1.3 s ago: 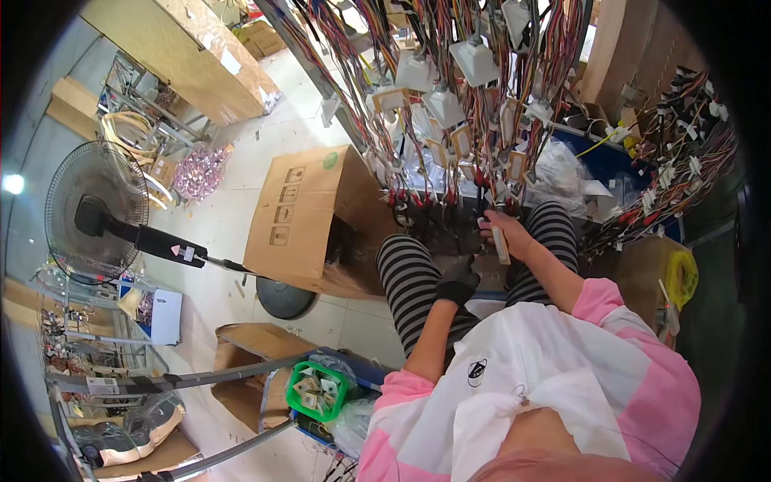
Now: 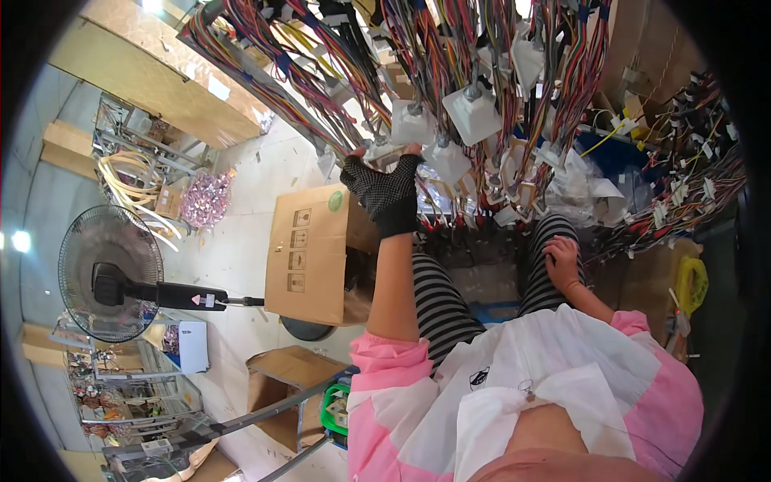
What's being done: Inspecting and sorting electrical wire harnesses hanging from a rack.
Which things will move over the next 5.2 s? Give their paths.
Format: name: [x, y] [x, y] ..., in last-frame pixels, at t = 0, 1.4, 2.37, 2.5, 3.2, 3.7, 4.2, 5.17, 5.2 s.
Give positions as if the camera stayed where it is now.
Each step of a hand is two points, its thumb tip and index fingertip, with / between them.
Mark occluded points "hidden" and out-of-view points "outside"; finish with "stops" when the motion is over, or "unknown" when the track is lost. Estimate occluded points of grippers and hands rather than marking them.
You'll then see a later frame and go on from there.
left hand: [412, 148]/[365, 150] [354, 207]/[371, 184] [358, 190]/[377, 144] [361, 194]/[384, 139] [398, 179]/[395, 149] [401, 164]/[388, 137] [418, 165]/[398, 129] [416, 184]/[407, 144] [417, 184]/[408, 146]
right hand: [551, 257]/[549, 253] [550, 255]/[548, 253] [509, 238]/[499, 229] [471, 219]/[460, 196] [441, 192]/[446, 171] [450, 177]/[439, 135] [450, 178]/[438, 140] [459, 156]/[435, 132] [459, 155]/[435, 132]

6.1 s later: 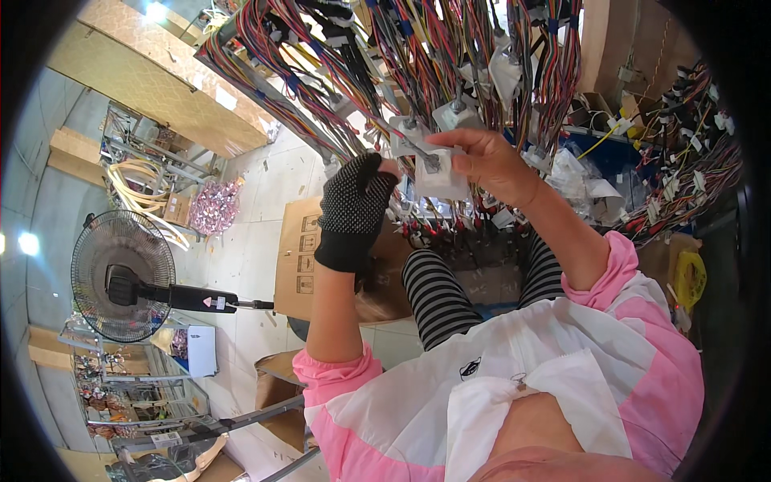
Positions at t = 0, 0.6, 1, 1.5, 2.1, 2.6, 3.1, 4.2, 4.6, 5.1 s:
bunch of multicolored wire harnesses: [424, 70] [424, 70] [424, 69] [424, 71] [424, 71] [425, 68] [414, 60] [436, 52] [431, 48] [441, 35]
left hand: [393, 168]/[394, 167] [408, 183]/[406, 175] [418, 194]/[409, 182] [414, 183]/[407, 174] [408, 179]/[401, 170] [412, 185]/[406, 168] [414, 219]/[413, 215] [451, 242]/[452, 235] [472, 183]/[463, 179] [477, 103]/[441, 99]
right hand: [453, 161]/[431, 142] [449, 166]/[427, 142] [445, 157]/[426, 136] [455, 156]/[428, 136] [446, 162]/[424, 139] [447, 162]/[430, 142] [448, 172]/[440, 161] [525, 110]/[519, 97] [516, 95]/[514, 75] [526, 100]/[524, 79]

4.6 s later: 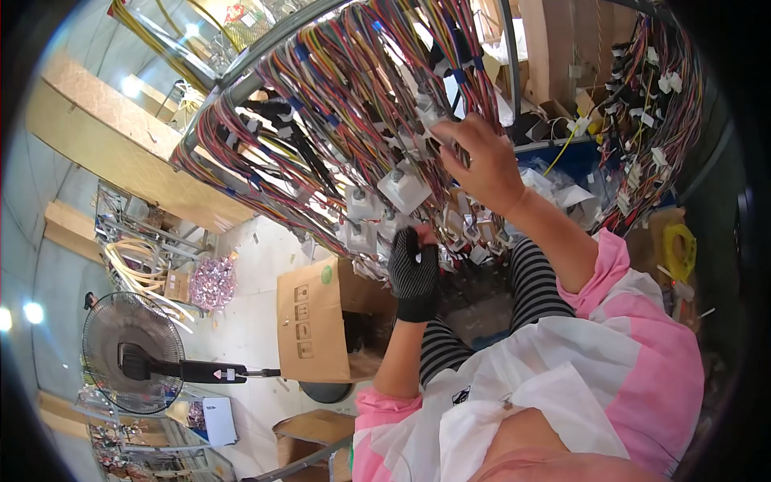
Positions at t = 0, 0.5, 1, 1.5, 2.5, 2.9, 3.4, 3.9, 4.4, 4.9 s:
bunch of multicolored wire harnesses: [361, 127] [371, 108] [371, 115] [367, 119] [365, 120] [365, 122] stops
left hand: [432, 237]/[424, 234] [419, 163]/[386, 167] [397, 184]/[375, 189] [386, 195]/[372, 182] [403, 191]/[396, 188] [414, 192]/[394, 187] [390, 195]/[383, 188] [389, 179]/[379, 166] [385, 184]/[382, 165] [383, 183]/[386, 174]
right hand: [449, 147]/[441, 131] [459, 150]/[452, 131] [468, 148]/[459, 131] [452, 169]/[449, 148] [435, 191]/[423, 145] stops

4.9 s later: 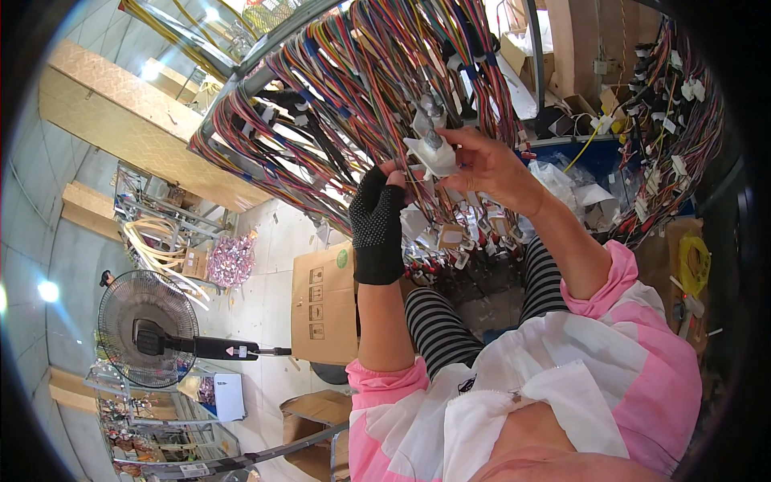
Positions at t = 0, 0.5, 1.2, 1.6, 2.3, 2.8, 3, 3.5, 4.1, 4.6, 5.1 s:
bunch of multicolored wire harnesses: [376, 118] [377, 117] [376, 117] [380, 116] [385, 106] [354, 109] [366, 86] [387, 114] [377, 103] [364, 113] [339, 131]
left hand: [396, 174]/[399, 164] [403, 176]/[395, 175] [392, 168]/[397, 165] [392, 176]/[403, 163] [416, 189]/[407, 165] [285, 174]/[240, 178] [293, 151]/[254, 149] [320, 182]/[315, 167] [345, 159]/[358, 143] [344, 163]/[347, 151] [307, 180]/[309, 174]
right hand: [450, 182]/[436, 134] [450, 182]/[436, 133] [456, 179]/[444, 136] [455, 182]/[442, 137] [514, 106]/[519, 77] [457, 96]/[450, 71] [476, 100]/[483, 53] [462, 123]/[457, 111] [410, 124]/[406, 100] [363, 130]/[366, 132] [299, 144]/[301, 162]

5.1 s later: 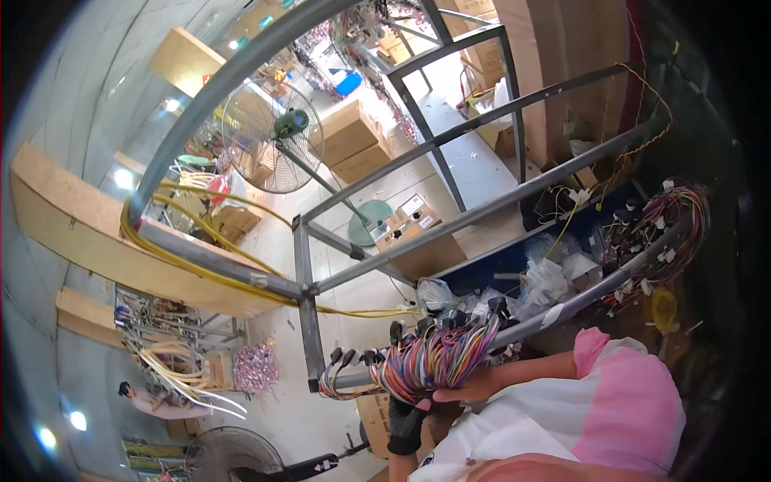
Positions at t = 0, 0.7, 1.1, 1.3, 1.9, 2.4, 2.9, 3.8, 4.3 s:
bunch of multicolored wire harnesses: [436, 359] [418, 365] [437, 352] [441, 348] [439, 346] [440, 351] [425, 361] [413, 366] [435, 366]
left hand: [429, 399]/[407, 376] [415, 397]/[404, 378] [438, 389]/[430, 347] [447, 385]/[435, 338] [447, 380]/[440, 340] [445, 378]/[443, 349] [418, 389]/[421, 358] [412, 384]/[410, 352] [381, 376]/[400, 365]
right hand: [438, 399]/[425, 393] [418, 405]/[411, 401] [465, 374]/[455, 353] [472, 367]/[464, 340] [469, 366]/[467, 347] [463, 374]/[463, 359] [456, 374]/[454, 367] [430, 398]/[420, 372] [482, 371]/[474, 364]

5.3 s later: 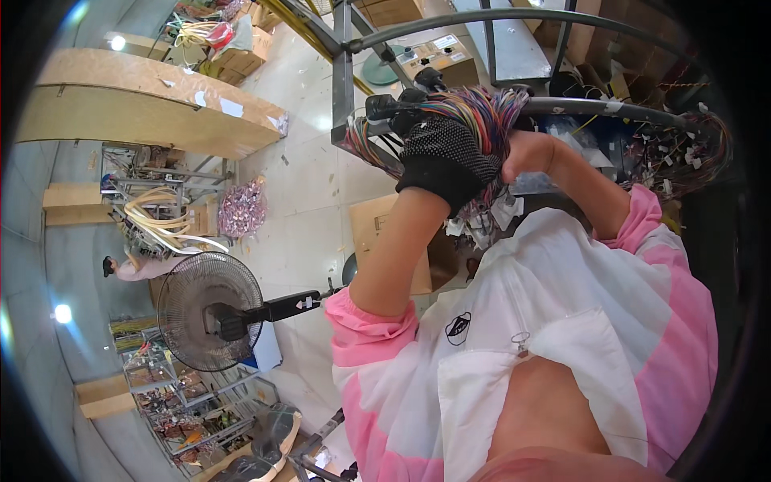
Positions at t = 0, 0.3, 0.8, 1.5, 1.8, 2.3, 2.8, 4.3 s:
bunch of multicolored wire harnesses: [476, 127] [475, 121] [475, 124] [477, 116] [472, 113] [510, 101] [487, 109] [442, 111]
left hand: [501, 159]/[469, 134] [480, 148]/[450, 117] [378, 147]/[360, 149] [310, 94]/[330, 80] [378, 63]/[404, 57] [468, 14]/[464, 15] [422, 39]/[429, 38] [466, 173]/[446, 168]
right hand: [502, 175]/[457, 143] [488, 191]/[452, 159] [470, 155]/[460, 141] [494, 102]/[471, 81] [500, 77]/[470, 58] [533, 32]/[507, 16] [505, 31]/[491, 12] [432, 67]/[416, 53]

